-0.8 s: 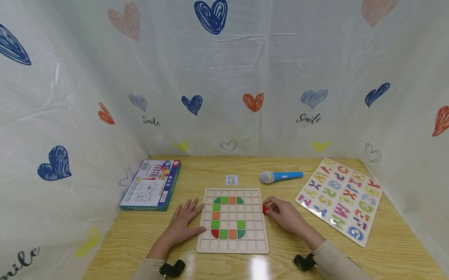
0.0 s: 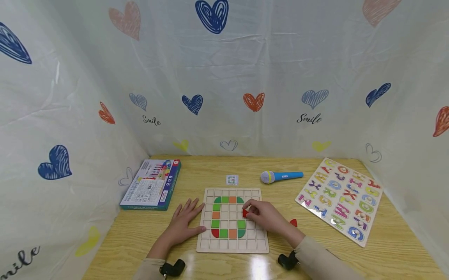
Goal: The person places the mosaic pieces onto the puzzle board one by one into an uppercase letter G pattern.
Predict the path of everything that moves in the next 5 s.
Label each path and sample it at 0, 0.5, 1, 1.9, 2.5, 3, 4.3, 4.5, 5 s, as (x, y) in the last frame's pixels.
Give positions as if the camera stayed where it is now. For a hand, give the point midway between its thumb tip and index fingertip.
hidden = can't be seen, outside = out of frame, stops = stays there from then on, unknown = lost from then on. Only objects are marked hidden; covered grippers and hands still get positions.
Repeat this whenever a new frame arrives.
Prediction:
red quarter-circle mosaic piece: (294, 222) (294, 222) (294, 222) (294, 222) (294, 222) hidden (292, 221) (289, 220) (268, 214)
right hand: (243, 214) (239, 215) (237, 216) (238, 218) (239, 217) (257, 216) (290, 225) (285, 222) (266, 216)

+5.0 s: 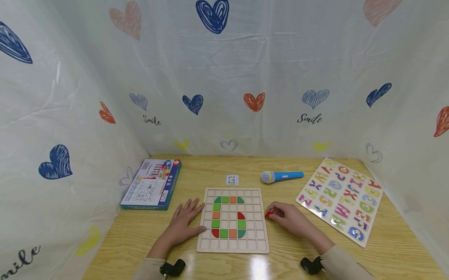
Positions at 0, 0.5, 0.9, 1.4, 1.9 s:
red quarter-circle mosaic piece: (269, 214) (249, 214) (236, 214) (233, 216) hidden
right hand: (266, 216) (246, 216) (234, 215) (230, 217) unknown

